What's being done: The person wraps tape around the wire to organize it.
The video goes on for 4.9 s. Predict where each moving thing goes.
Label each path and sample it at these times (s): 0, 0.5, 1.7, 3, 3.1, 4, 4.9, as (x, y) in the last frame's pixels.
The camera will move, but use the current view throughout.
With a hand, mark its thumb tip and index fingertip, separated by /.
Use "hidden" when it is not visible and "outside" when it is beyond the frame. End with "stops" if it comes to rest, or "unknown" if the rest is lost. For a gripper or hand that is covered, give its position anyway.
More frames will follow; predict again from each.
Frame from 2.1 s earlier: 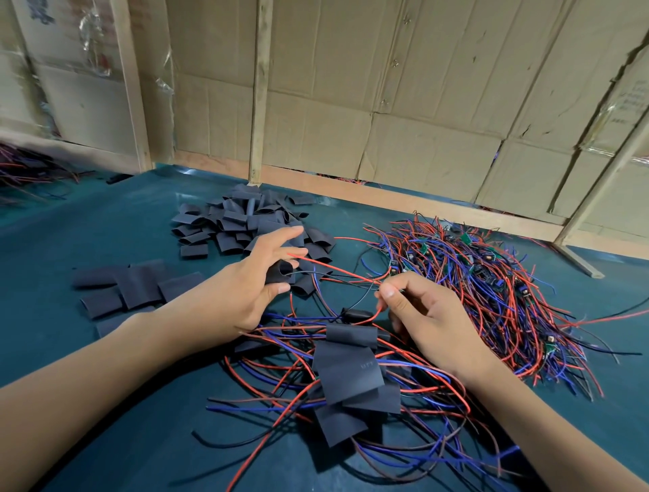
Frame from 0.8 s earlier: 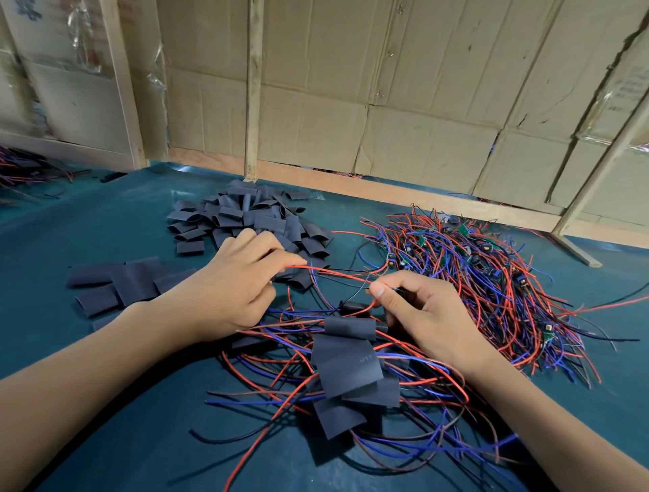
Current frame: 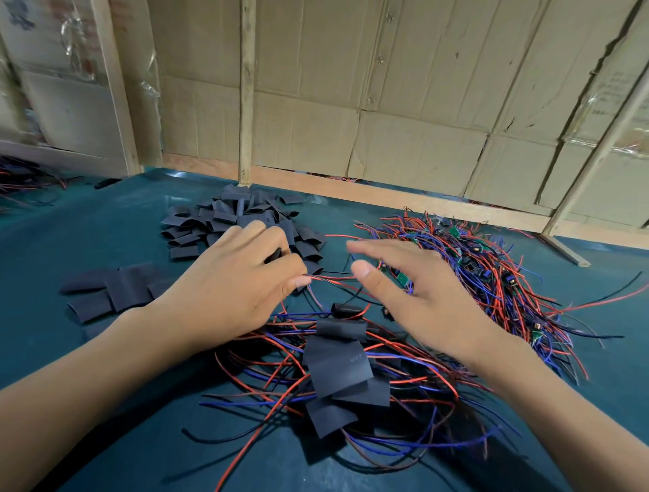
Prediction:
black heat-shrink sleeve: (275, 256) (296, 276) (309, 288) (335, 278) (350, 277) (371, 257) (340, 310)
small circuit board with wires: (400, 278) (399, 278) (369, 276) (319, 266) (323, 261) (354, 242) (340, 312)
left hand: (303, 271)/(288, 270) (307, 283)/(326, 241) (340, 319)/(346, 203) (308, 253)/(314, 264) (304, 249)/(311, 258) (217, 189)/(226, 185) (214, 221)/(242, 246)
right hand: (355, 264)/(342, 252) (348, 266)/(343, 278) (339, 282)/(330, 274) (330, 293)/(333, 244) (336, 288)/(344, 256) (351, 267)/(359, 263) (357, 309)/(343, 272)

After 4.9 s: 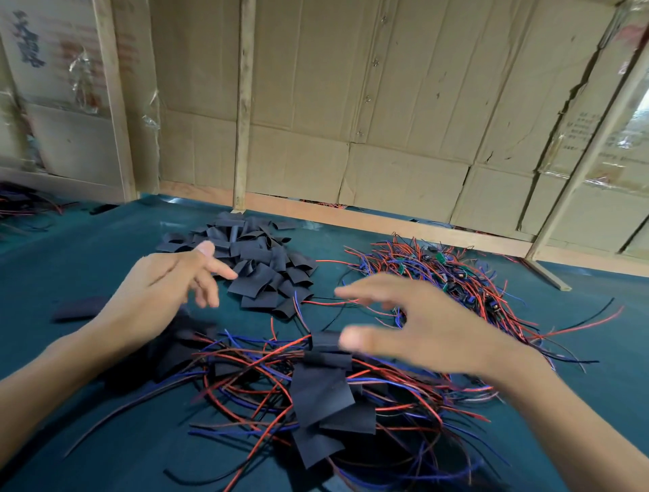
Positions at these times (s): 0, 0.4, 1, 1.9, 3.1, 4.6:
black heat-shrink sleeve: hidden hidden hidden (219, 260) hidden (319, 338)
small circuit board with wires: hidden hidden hidden (370, 297) (306, 292) (461, 313)
left hand: (208, 251)/(234, 274) (212, 295)/(212, 288) (203, 300)/(190, 278) (239, 283)/(256, 232) (296, 300)/(292, 284) (338, 338)/(363, 248)
right hand: (343, 338)/(331, 300) (439, 306)/(439, 291) (464, 292)/(464, 278) (371, 277)/(388, 278) (369, 328)/(375, 350) (351, 347)/(343, 341)

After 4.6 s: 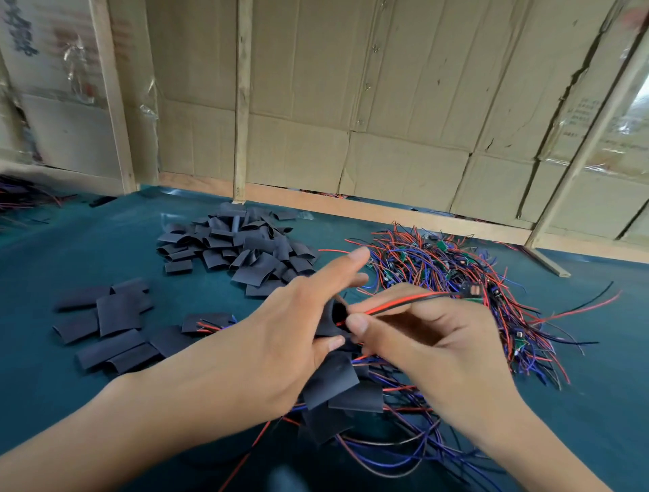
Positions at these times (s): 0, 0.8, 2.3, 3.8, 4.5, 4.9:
black heat-shrink sleeve: (331, 318) (356, 280) (297, 253) (328, 327) (339, 325) (340, 346)
small circuit board with wires: (469, 291) (480, 289) (385, 313) (367, 314) (362, 326) (342, 348)
left hand: (348, 319)/(374, 228) (334, 302)/(337, 288) (283, 270)/(289, 279) (319, 336)/(323, 304) (330, 346)/(341, 303) (331, 358)/(347, 322)
right hand: (361, 327)/(353, 322) (384, 288)/(371, 295) (379, 331)/(371, 312) (373, 327)/(368, 303) (368, 324)/(380, 315) (438, 273)/(432, 270)

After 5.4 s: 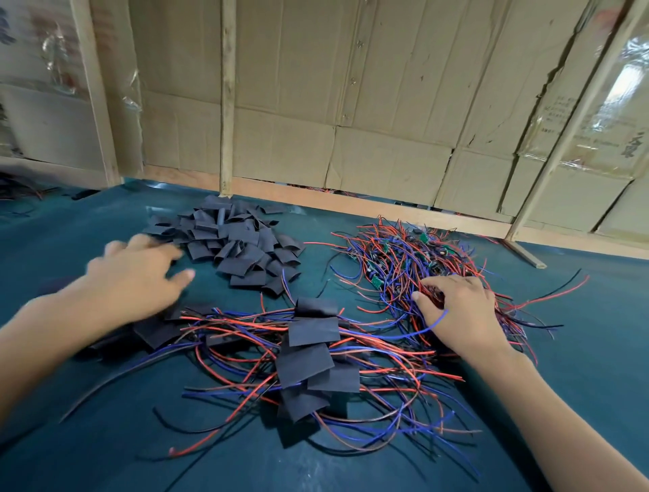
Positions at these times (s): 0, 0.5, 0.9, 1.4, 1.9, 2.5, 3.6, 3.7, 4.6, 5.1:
black heat-shrink sleeve: (147, 270) (166, 267) (199, 263) (274, 254) (301, 286) hidden hidden (290, 320) (278, 261) (304, 299)
small circuit board with wires: hidden hidden (402, 226) (433, 201) (470, 218) (446, 229) (456, 300) (447, 299) (391, 265) (425, 260)
left hand: (195, 267)/(180, 256) (153, 282)/(148, 284) (193, 254)/(205, 230) (283, 271)/(289, 237) (302, 309)/(299, 235) (312, 304)/(312, 272) unknown
right hand: (416, 296)/(425, 284) (375, 280)/(387, 278) (397, 221)/(401, 224) (440, 193)/(400, 194) (468, 211)/(450, 227) (443, 221)/(422, 234) (314, 310)/(298, 304) (308, 314)/(293, 293) (372, 245)/(349, 256) (358, 264)/(326, 268)

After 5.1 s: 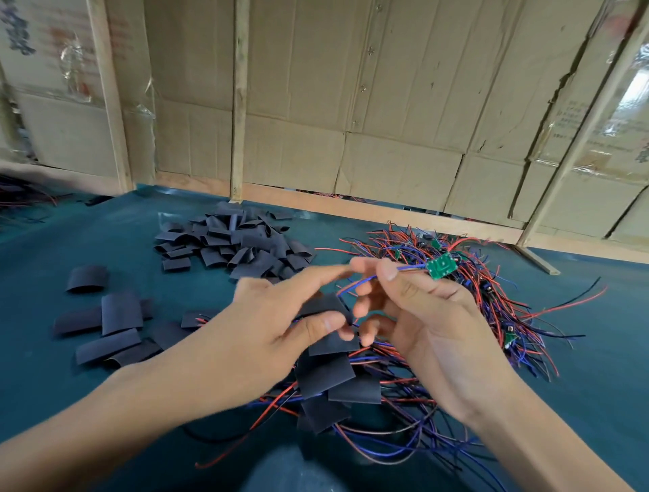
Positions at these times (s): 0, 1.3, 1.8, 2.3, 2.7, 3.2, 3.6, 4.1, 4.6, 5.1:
black heat-shrink sleeve: (322, 307) (317, 287) (317, 297) (318, 304) (321, 308) (336, 336) (331, 345) stops
small circuit board with wires: (441, 267) (366, 278) (344, 291) (340, 300) (336, 306) (342, 338) (326, 339) stops
left hand: (347, 312)/(365, 282) (329, 305)/(339, 260) unknown
right hand: (383, 273)/(349, 278) (371, 297)/(371, 274) (361, 312)/(361, 299) (348, 322)/(356, 298) (351, 319)/(350, 297) (489, 223)/(467, 238) (441, 302)/(448, 309) (473, 274)/(474, 286) (528, 235)/(502, 270) (410, 312)/(421, 327)

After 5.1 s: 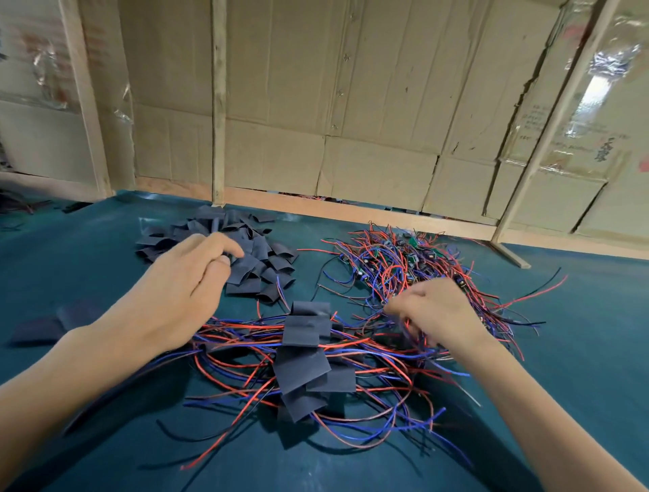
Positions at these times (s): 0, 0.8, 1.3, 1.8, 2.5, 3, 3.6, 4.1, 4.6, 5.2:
black heat-shrink sleeve: hidden (249, 275) (269, 317) (272, 314) (286, 298) (295, 310) (291, 305) (298, 294) (323, 291) (370, 248)
small circuit board with wires: (398, 319) (394, 239) (341, 271) (371, 268) (410, 242) (410, 245) (378, 263) (391, 261) (417, 257) (413, 242)
left hand: (223, 253)/(246, 249) (309, 281)/(311, 241) (322, 298)/(335, 311) (323, 303)/(331, 322) (315, 305)/(303, 211) (310, 323)/(315, 215) (326, 292)/(312, 207) (304, 274)/(309, 304) (304, 305)/(315, 303) (285, 284)/(301, 279)
right hand: (387, 307)/(396, 320) (398, 245)/(387, 223) (326, 295)/(325, 321) (328, 296)/(322, 311) (375, 254)/(363, 261) (366, 256)/(359, 270) (323, 308)/(323, 307) (331, 292)/(327, 285) (344, 292)/(331, 242) (383, 258)/(408, 270)

